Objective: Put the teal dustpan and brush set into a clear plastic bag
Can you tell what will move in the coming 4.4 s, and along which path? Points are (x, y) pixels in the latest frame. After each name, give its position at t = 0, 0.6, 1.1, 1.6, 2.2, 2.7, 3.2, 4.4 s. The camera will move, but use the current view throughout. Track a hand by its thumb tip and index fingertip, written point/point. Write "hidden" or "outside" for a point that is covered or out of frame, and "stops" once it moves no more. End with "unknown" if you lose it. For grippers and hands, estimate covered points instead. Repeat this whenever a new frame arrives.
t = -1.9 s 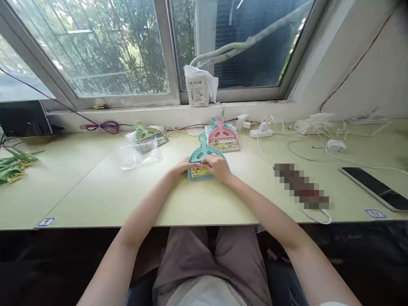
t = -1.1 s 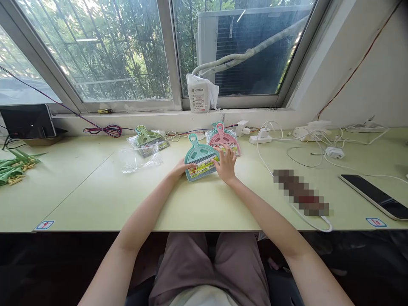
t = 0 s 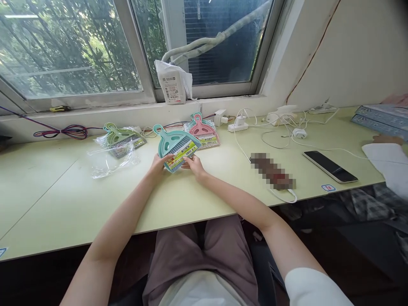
teal dustpan and brush set: (177, 149) (178, 147) (182, 147) (177, 150) (178, 148) (179, 149) (184, 149) (191, 147)
clear plastic bag: (114, 161) (114, 161) (114, 161) (127, 160) (142, 159) (144, 151) (148, 156) (157, 153)
left hand: (174, 155)/(172, 151) (175, 156)/(173, 152) (149, 147)/(147, 144) unknown
right hand: (182, 157)/(183, 156) (182, 158)/(184, 157) (186, 157)/(187, 155) (182, 158)/(185, 157) (185, 157)/(186, 156) (184, 158)/(186, 156) (187, 156)/(189, 155) (194, 154)/(195, 153)

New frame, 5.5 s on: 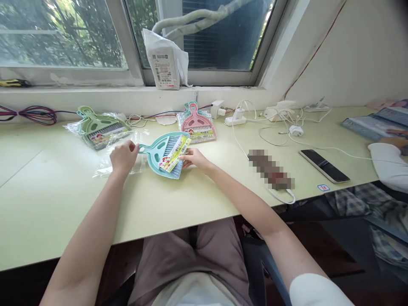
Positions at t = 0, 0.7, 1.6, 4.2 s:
teal dustpan and brush set: (167, 154) (165, 153) (166, 153) (176, 134)
clear plastic bag: (121, 157) (123, 149) (132, 145) (166, 122)
left hand: (138, 145)/(135, 151) (143, 141)/(141, 146) (148, 143)/(145, 139) (182, 151)/(169, 140)
right hand: (176, 158)/(178, 156) (176, 157)/(177, 155) (175, 157)/(177, 155) (191, 136)/(190, 142)

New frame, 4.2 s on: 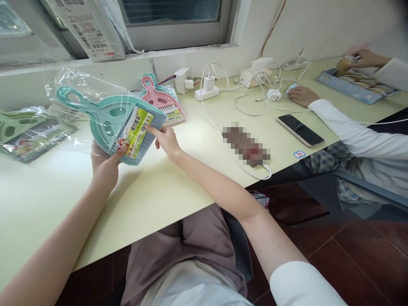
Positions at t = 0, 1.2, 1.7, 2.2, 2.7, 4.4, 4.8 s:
teal dustpan and brush set: (119, 126) (123, 123) (127, 128) (136, 122) (132, 127) (104, 170) (105, 163)
clear plastic bag: (92, 110) (97, 114) (103, 114) (120, 114) (113, 123) (82, 191) (87, 185)
left hand: (131, 147)/(112, 136) (138, 148)/(120, 136) (133, 149)/(106, 132) (130, 142)/(140, 139) (124, 145)/(131, 141) unknown
right hand: (142, 124)/(146, 132) (138, 124)/(144, 126) (143, 123)/(146, 130) (153, 119)/(155, 122) (146, 130)/(150, 127) (116, 146)/(117, 143) (118, 142)/(120, 140)

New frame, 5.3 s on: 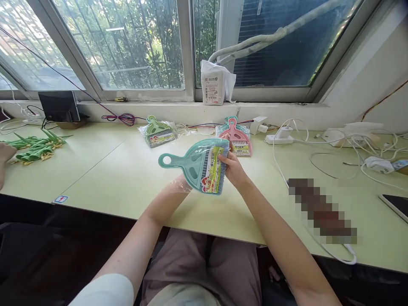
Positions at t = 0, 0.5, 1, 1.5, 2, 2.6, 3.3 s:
teal dustpan and brush set: (204, 166) (222, 144) (225, 146) (223, 148) (223, 147) (208, 144) (199, 150)
clear plastic bag: (194, 170) (222, 136) (224, 142) (221, 145) (219, 145) (205, 147) (197, 154)
right hand: (218, 154)/(217, 151) (239, 144)/(240, 142) (241, 148)/(242, 145) (235, 150)/(239, 145) (236, 149)/(239, 146) (231, 150)/(229, 149) (222, 157)/(216, 155)

